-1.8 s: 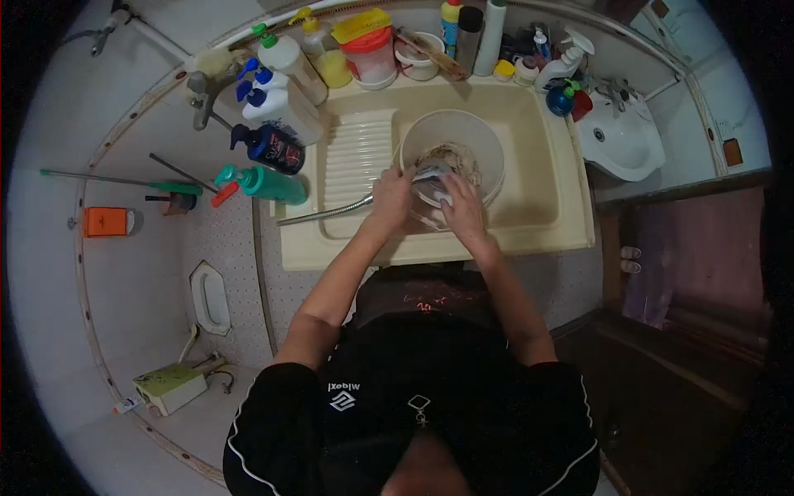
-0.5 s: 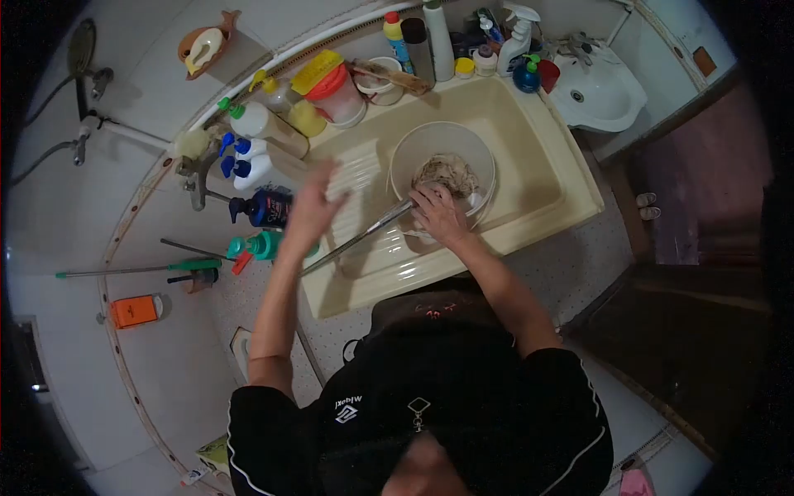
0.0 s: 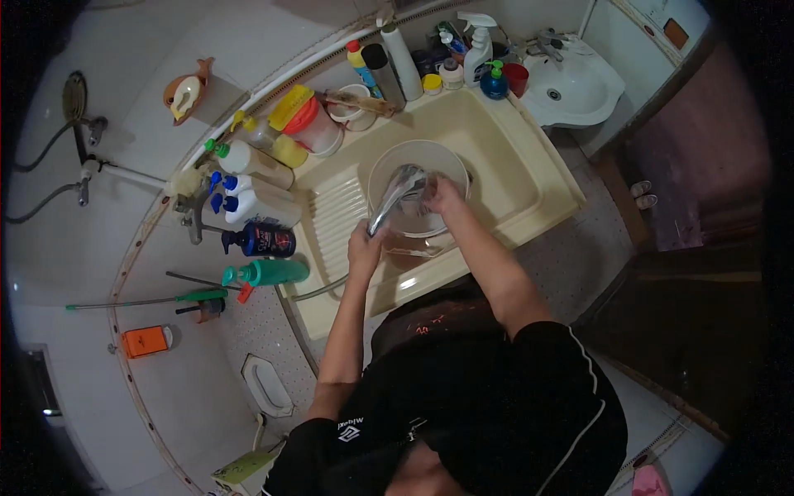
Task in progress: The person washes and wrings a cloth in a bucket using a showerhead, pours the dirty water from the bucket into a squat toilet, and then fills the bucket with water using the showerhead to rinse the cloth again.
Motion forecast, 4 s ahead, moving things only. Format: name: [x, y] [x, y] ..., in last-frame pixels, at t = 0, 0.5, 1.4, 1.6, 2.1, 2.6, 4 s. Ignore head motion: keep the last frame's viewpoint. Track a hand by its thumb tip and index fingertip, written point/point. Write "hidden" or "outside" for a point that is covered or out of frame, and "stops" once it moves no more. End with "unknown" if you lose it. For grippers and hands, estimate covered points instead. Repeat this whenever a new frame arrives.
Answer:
chrome handheld showerhead: [398, 191] [402, 197] [408, 213] stops
left hand: [387, 226]/[376, 232] [397, 228]/[385, 237] [403, 235]/[389, 239] [404, 230]/[387, 229] [406, 229]/[384, 227] [407, 228]/[390, 233] [407, 228]/[392, 236]
right hand: [433, 172]/[425, 175] [419, 213]/[420, 213] [433, 215]/[435, 215] [434, 215]/[436, 214] [434, 208]/[438, 209] [427, 207]/[436, 208] [425, 209]/[435, 207]

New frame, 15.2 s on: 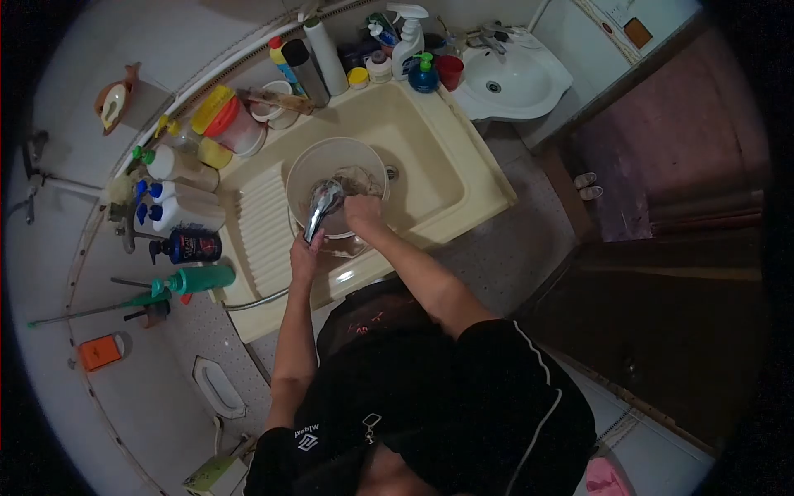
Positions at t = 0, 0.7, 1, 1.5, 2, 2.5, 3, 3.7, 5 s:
chrome handheld showerhead: [323, 205] [320, 208] [290, 203] [314, 208] [304, 200] [317, 213] [330, 217] [329, 217] [304, 215]
white plastic bucket: [337, 187] [336, 189] [335, 191] [335, 202] [336, 199] [335, 199] [336, 198] [340, 195] [342, 203]
left hand: [322, 231]/[315, 233] [317, 233]/[308, 241] [293, 235]/[289, 245] [307, 239]/[301, 249] [304, 236]/[299, 243] [320, 242]/[314, 252] [328, 244]/[320, 251] [326, 246]/[320, 251] [309, 233]/[306, 236]
right hand: [352, 208]/[351, 211] [342, 245]/[355, 231] [338, 247]/[344, 237] [315, 255]/[326, 250] [353, 221]/[358, 223] [345, 224]/[354, 229] [344, 223]/[356, 226] [353, 221]/[365, 217] [110, 249]/[106, 240]

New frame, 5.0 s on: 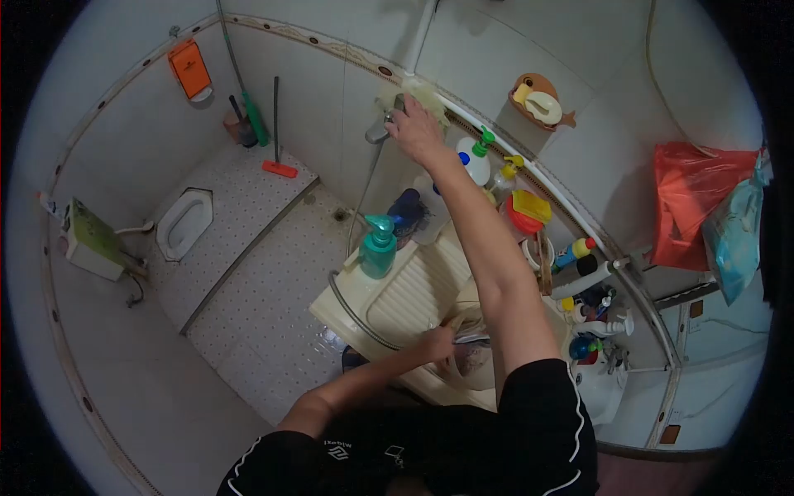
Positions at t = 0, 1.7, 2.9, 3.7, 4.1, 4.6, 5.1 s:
chrome handheld showerhead: [469, 331] [435, 259] stops
beige cloth: [474, 357] [473, 344] [480, 342] [467, 339] [481, 339] [457, 339] [480, 337]
left hand: [466, 350]/[452, 340] [470, 328]/[466, 322] [483, 333]/[482, 321] [472, 312]/[473, 321] [465, 318]/[474, 319] [474, 319]/[472, 319] [490, 337]/[493, 323]
right hand: [390, 124]/[395, 112] [479, 348]/[482, 346] [465, 328]/[462, 333] [465, 331]/[465, 332] [479, 329]/[477, 329] [458, 344]/[459, 342] [489, 339]/[486, 336]

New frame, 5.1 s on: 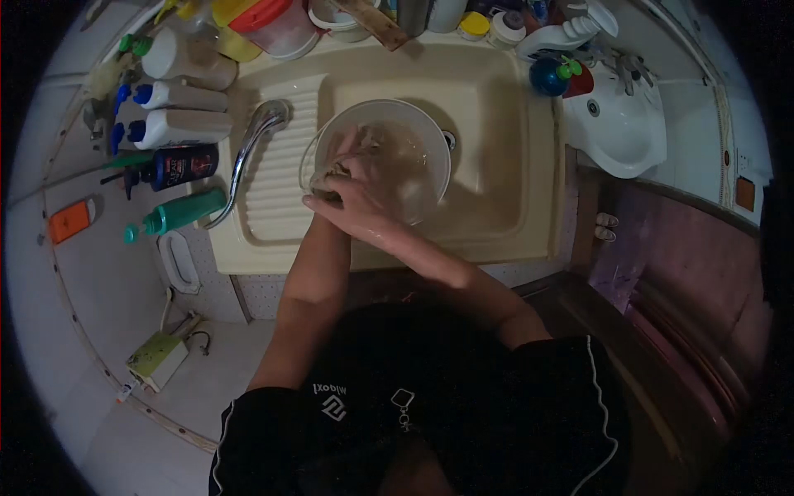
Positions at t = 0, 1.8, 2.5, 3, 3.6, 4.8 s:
beige cloth: [347, 172] [391, 165] [391, 173] [364, 163] [387, 156] [375, 176]
left hand: [372, 156]/[365, 133] [374, 149]/[390, 144] [395, 180]/[388, 166] [339, 158]/[355, 148] [402, 175]/[387, 160] [410, 208]/[412, 208]
right hand: [325, 193]/[330, 183] [373, 161]/[392, 133] [358, 145]/[364, 140] [423, 138]/[388, 124] [384, 134]/[389, 128] [385, 183]/[374, 180]

